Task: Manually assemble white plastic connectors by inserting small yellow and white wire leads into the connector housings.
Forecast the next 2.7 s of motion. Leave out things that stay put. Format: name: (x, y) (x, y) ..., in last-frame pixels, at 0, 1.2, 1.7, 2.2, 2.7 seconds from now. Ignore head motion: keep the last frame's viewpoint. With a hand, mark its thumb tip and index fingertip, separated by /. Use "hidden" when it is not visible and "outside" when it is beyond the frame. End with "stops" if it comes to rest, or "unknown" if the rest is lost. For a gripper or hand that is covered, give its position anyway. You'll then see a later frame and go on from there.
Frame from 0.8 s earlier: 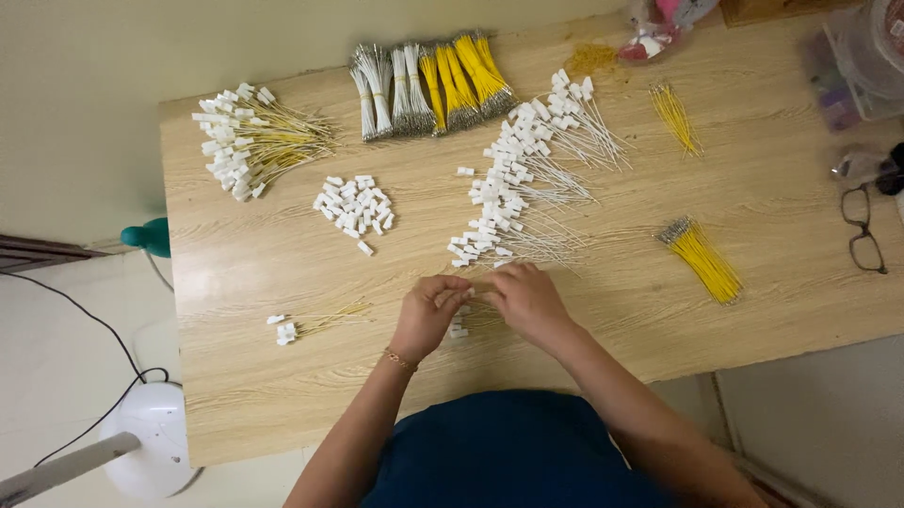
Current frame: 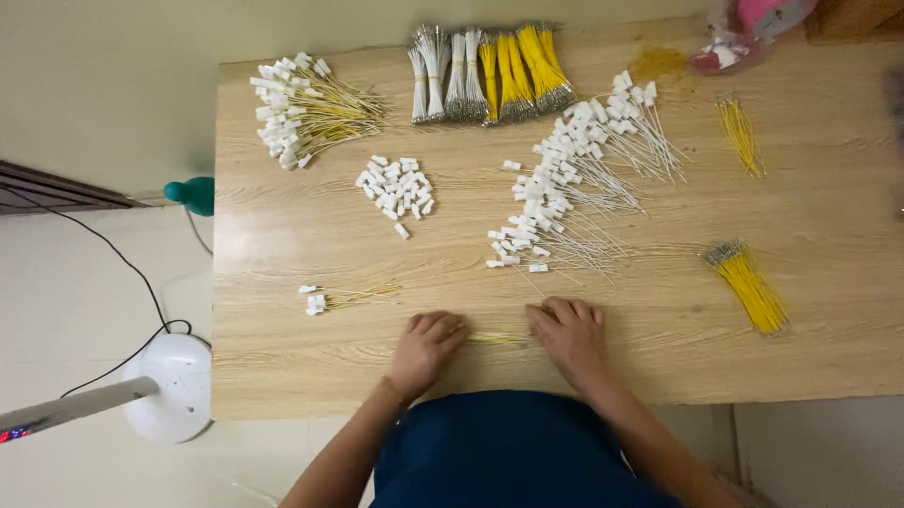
bunch of assembled connectors with yellow and white wires: (487, 339) (353, 307) stops
small bunch of yellow wire leads: hidden hidden hidden (752, 244) (772, 235)
left hand: (461, 343)/(470, 332) (450, 305)/(455, 284) (489, 269)/(489, 246) (494, 270)/(491, 260) (494, 275)/(489, 261)
right hand: (532, 327)/(525, 308) (737, 277)/(746, 271) (727, 271)/(734, 273) (760, 255)/(763, 247) (751, 240)/(761, 237)

